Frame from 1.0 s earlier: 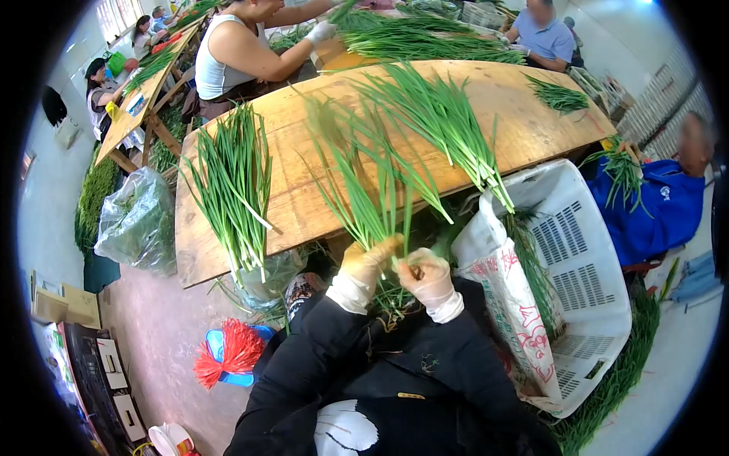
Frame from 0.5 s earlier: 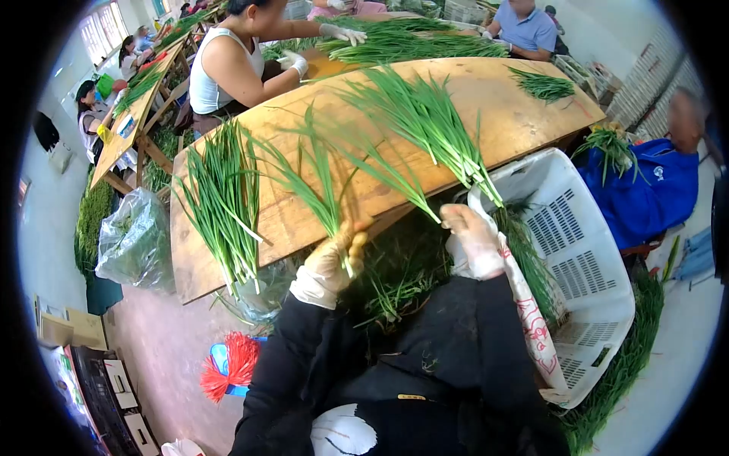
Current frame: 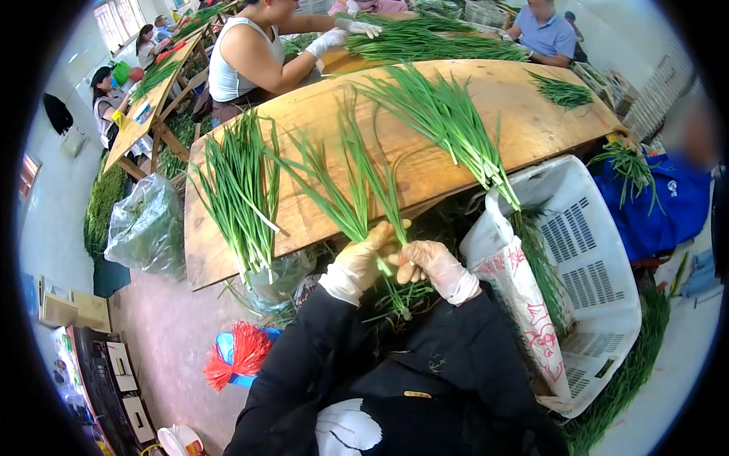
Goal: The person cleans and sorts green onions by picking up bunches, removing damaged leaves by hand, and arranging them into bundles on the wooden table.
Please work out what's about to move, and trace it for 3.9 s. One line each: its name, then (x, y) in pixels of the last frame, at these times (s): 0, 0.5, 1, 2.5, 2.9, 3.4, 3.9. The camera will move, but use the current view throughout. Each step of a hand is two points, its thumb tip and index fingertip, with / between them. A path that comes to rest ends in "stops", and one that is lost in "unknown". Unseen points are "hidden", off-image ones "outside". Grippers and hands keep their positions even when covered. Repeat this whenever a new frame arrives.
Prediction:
bunch of green onions: (343, 205) (345, 213) (354, 213) (267, 176) stops
thick bunch of green onions: (439, 117) (439, 117) (439, 117) (446, 111) (402, 132) (410, 133) (397, 119)
left hand: (382, 225)/(404, 226) (391, 241)/(403, 239) (395, 243)/(405, 238) (290, 202)/(274, 163) (365, 190)/(352, 170) (423, 170)/(397, 161) (345, 185)/(354, 187)
right hand: (409, 249)/(397, 264) (402, 265)/(390, 273) (392, 269)/(402, 274) (476, 162)/(487, 149) (435, 180)/(444, 174) (454, 181)/(462, 182) (436, 165)/(441, 167)

